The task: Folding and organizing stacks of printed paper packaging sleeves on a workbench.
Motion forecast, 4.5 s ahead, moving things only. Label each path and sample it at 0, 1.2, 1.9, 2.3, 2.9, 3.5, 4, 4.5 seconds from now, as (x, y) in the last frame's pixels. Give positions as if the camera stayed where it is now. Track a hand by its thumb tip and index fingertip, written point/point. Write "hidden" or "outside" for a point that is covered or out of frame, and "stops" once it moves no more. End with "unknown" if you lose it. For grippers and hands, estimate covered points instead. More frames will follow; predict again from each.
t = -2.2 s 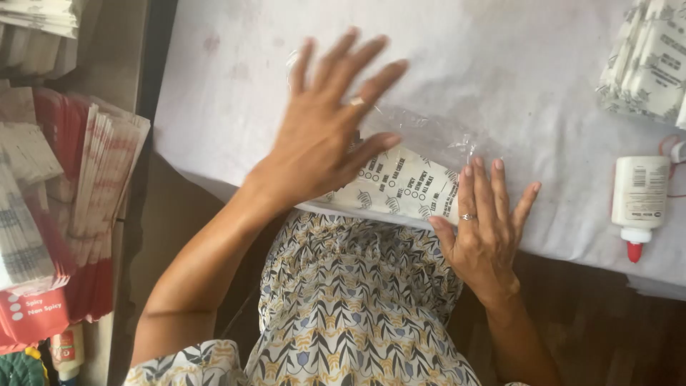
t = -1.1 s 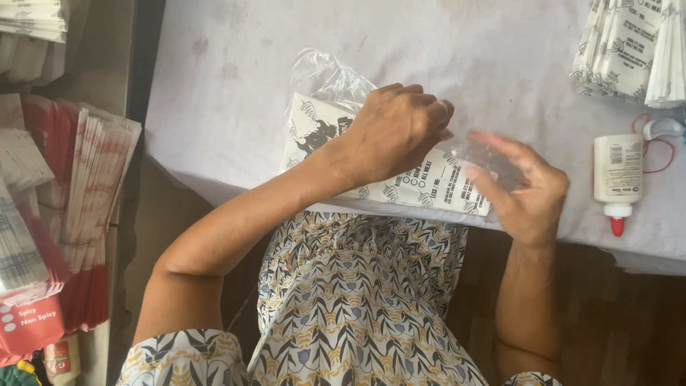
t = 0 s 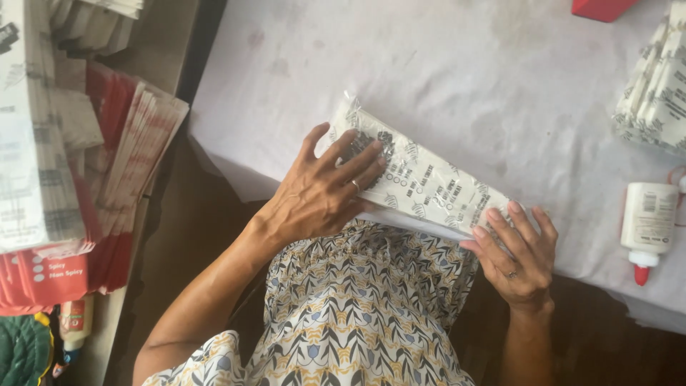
stack of printed paper sleeves in a clear plastic bag: (418, 177) (373, 184) (381, 167) (391, 155) (398, 154) (418, 70) (388, 119) (409, 116)
stack of white printed shawarma sleeves: hidden outside outside outside outside outside outside (26, 135)
large plastic-wrapped pack of printed sleeves: (30, 139) (30, 139) (30, 139) (30, 139) (30, 139) (30, 139) (5, 154) outside
left hand: (377, 207)/(383, 163) (306, 163)/(317, 144) (377, 222)/(381, 140) (382, 219)/(387, 139) (306, 178)/(316, 157) (111, 214)/outside (48, 225)/outside outside
right hand: (462, 240)/(479, 232) (448, 187)/(444, 167) (439, 168)/(437, 152) (444, 138)/(435, 141) (424, 187)/(406, 150) (478, 144)/(474, 120) (300, 140)/(300, 105) (11, 156)/(4, 113)

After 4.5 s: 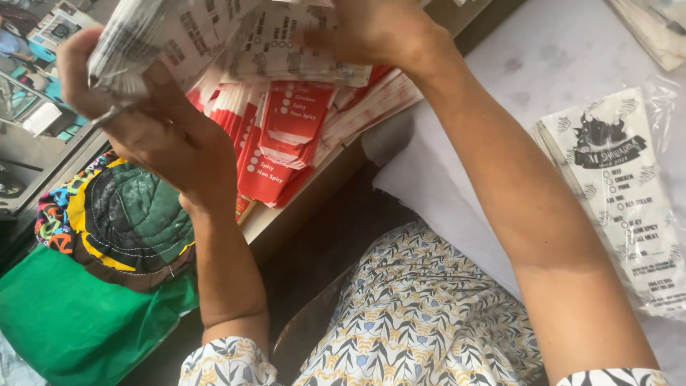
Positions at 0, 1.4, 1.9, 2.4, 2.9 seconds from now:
stack of white printed shawarma sleeves: (295, 48) outside outside outside outside
large plastic-wrapped pack of printed sleeves: (171, 38) (335, 53) (405, 116) (434, 160) (434, 160)
left hand: (140, 65)/(102, 40) (293, 148)/(274, 131) (386, 171)/(408, 141) outside outside/(685, 131)
right hand: (302, 62)/(311, 26) outside outside outside outside

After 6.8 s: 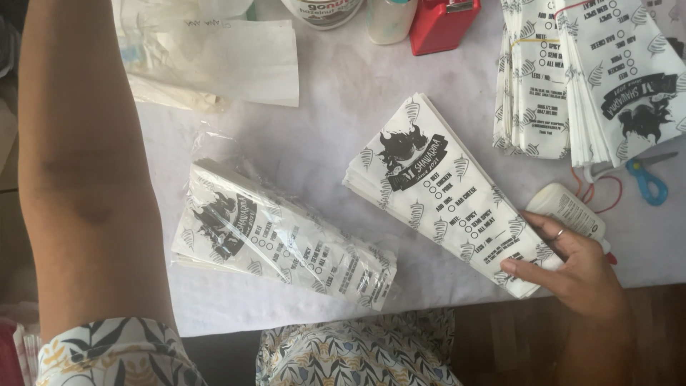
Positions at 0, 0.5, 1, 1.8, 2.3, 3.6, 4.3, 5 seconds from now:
stack of white printed shawarma sleeves: (450, 195) (562, 227) (497, 160) (515, 164) (492, 172) (469, 278) (476, 260) (475, 214)
right hand: (508, 266)/(515, 215) (608, 263)/(596, 216) (496, 203)/(621, 115) (479, 192)/(521, 152) (463, 209)/(495, 154) (533, 302)/(536, 254) (552, 294)/(560, 226) (519, 242)/(553, 240)

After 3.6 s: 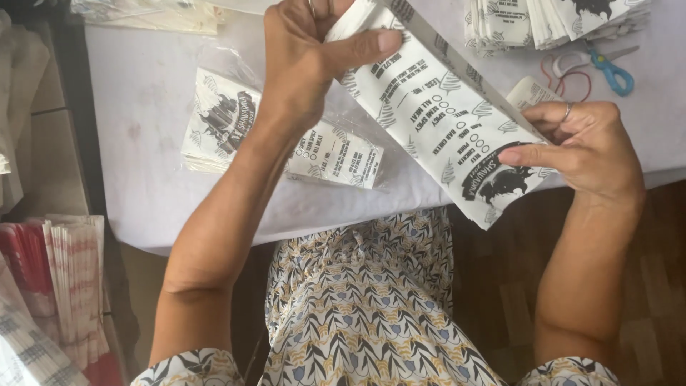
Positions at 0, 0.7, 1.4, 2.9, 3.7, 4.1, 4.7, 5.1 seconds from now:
stack of printed paper sleeves in a clear plastic bag: (295, 139) (295, 139) (295, 139) (295, 139) (295, 139) (295, 139) (275, 124) (294, 134)
stack of white printed shawarma sleeves: (439, 113) (445, 102) (445, 77) (425, 74) (461, 101) (537, 117) (508, 142) (467, 132)
left hand: (402, 39)/(380, 9) (386, 24)/(360, 35) (347, 62)/outside (354, 91)/(341, 41) (348, 75)/(338, 51) unknown
right hand: (507, 161)/(507, 119) (521, 143)/(526, 93) (493, 118)/(522, 108) (443, 124)/(493, 11) (503, 148)/(536, 111) (577, 158)/(612, 134) (568, 177)/(576, 141) (527, 161)/(517, 113)

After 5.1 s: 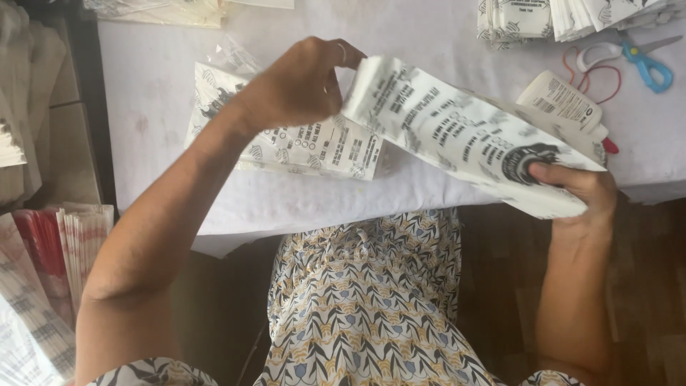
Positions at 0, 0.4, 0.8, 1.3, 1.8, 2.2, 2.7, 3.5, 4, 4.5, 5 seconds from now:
stack of printed paper sleeves in a clear plastic bag: (287, 134) (284, 131) (285, 145) (272, 129) (275, 135) (283, 133) (285, 122) (272, 122) (288, 144) (286, 144) (279, 155)
stack of white printed shawarma sleeves: (472, 134) (462, 135) (465, 145) (462, 144) (437, 133) (410, 117) (415, 109) (362, 85) (394, 89) (381, 94) (369, 98)
left hand: (325, 85)/(369, 72) (355, 92)/(368, 56) (375, 97)/(391, 89) (328, 75)/(364, 70) (388, 65)/(415, 64) (435, 69)/(444, 61) (438, 66)/(411, 53) (453, 92)/(446, 36) (325, 75)/(308, 22) (278, 61)/(256, 27) (260, 105)/(227, 96)
right hand: (534, 167)/(527, 114) (514, 163)/(532, 122) (503, 167)/(523, 137) (506, 162)/(523, 134) (486, 154)/(508, 119) (460, 143)/(475, 119) (456, 132)/(465, 105) (432, 116)/(448, 107) (439, 107)/(439, 82) (434, 111)/(438, 83) (424, 110)/(426, 83)

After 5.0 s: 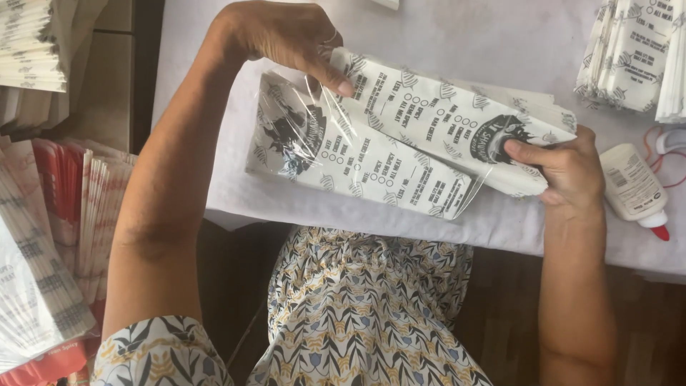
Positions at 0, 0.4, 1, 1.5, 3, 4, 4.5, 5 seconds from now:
stack of printed paper sleeves in a clear plastic bag: (359, 159) (348, 160) (359, 176) (354, 176) (362, 184) (349, 178) (349, 180) (351, 184)
stack of white printed shawarma sleeves: (450, 118) (434, 117) (428, 129) (416, 126) (416, 127) (399, 125) (393, 121) (405, 122)
left hand: (351, 100)/(314, 79) (333, 102)/(327, 93) (337, 116)/(333, 104) (349, 115)/(340, 105) (383, 111)/(396, 64) (291, 130)/(315, 78) (289, 137)/(313, 75) (333, 144)/(346, 68)
right hand: (509, 148)/(516, 120) (494, 148)/(499, 118) (490, 153)/(494, 125) (481, 147)/(484, 117) (470, 143)/(471, 115) (485, 187)/(515, 77) (463, 169)/(484, 97) (498, 131)/(515, 100)

